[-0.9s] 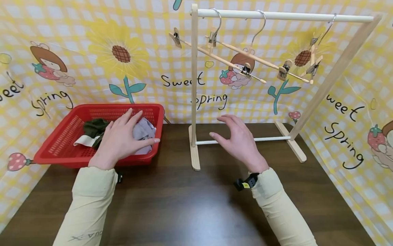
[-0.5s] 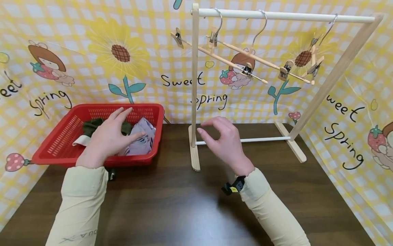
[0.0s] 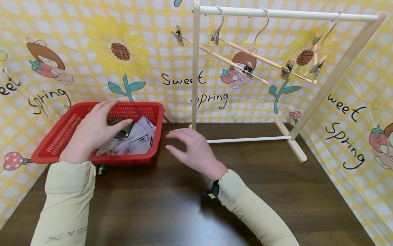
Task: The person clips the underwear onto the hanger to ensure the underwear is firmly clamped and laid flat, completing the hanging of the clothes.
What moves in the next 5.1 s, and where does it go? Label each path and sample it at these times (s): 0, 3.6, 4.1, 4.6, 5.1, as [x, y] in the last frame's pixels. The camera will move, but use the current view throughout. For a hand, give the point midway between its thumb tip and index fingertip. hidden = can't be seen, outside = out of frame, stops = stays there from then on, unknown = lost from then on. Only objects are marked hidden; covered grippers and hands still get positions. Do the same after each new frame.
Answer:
green underwear with white waistband: [122, 130] [112, 124] [115, 118] [112, 121] [114, 126]
left hand: [121, 110] [83, 113] [90, 94] [98, 84] [113, 84]
right hand: [161, 142] [142, 152] [142, 152] [142, 152] [142, 145]

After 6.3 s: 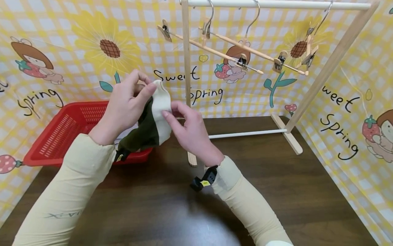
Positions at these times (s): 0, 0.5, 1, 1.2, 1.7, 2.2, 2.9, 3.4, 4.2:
green underwear with white waistband: [149, 122] [170, 126] [195, 142] [197, 139] [202, 147] [200, 139] [191, 146] [195, 177] [202, 185]
left hand: [149, 88] [158, 109] [183, 124] [189, 126] [178, 129] [178, 128] [159, 124] [162, 140] [172, 149]
right hand: [157, 112] [178, 108] [195, 110] [201, 112] [217, 112] [221, 114] [224, 126] [230, 131] [214, 146]

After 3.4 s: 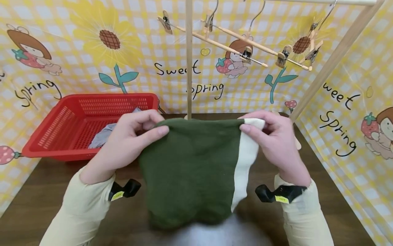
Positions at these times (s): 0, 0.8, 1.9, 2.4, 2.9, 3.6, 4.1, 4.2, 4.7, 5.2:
green underwear with white waistband: [196, 171] [201, 179] [201, 177] [205, 182] [201, 187] stops
left hand: [163, 134] [172, 143] [184, 222] [195, 180] [186, 166] [179, 181] [180, 180] [180, 179] [183, 164] [183, 98]
right hand: [232, 126] [214, 142] [216, 163] [216, 169] [212, 197] [206, 171] [209, 169] [209, 172] [212, 176] [210, 173]

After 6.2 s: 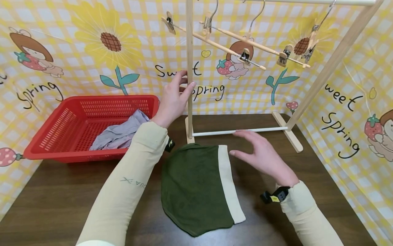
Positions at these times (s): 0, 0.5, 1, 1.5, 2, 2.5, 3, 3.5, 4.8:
wooden clip hanger: [311, 41] [311, 41] [311, 41] [310, 39] [314, 41] [317, 38] [326, 33] [328, 34] [319, 80]
right hand: [226, 142] [268, 96] [313, 48] [306, 33] [305, 40] [306, 37] [311, 28] [317, 29] [310, 70]

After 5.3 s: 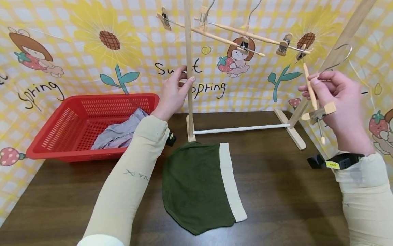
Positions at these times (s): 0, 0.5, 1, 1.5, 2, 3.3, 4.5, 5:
wooden clip hanger: [309, 85] [277, 122] [258, 141] [253, 142] [250, 148] [234, 170] [239, 175] [240, 174]
right hand: [302, 81] [268, 115] [251, 136] [247, 139] [245, 144] [229, 169] [248, 170] [248, 163]

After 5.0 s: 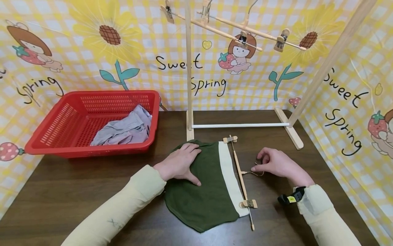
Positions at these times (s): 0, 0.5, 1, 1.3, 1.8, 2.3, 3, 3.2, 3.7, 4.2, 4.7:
wooden clip hanger: [239, 173] [240, 173] [240, 173] [241, 175] [245, 178] [244, 180] [243, 176] [243, 175] [242, 175] stops
left hand: [195, 164] [211, 141] [214, 147] [214, 147] [214, 147] [214, 146] [214, 136] [213, 135] [213, 133] stops
right hand: [247, 162] [234, 141] [224, 143] [226, 145] [229, 143] [230, 142] [229, 135] [230, 134] [228, 133] [226, 133] [223, 132]

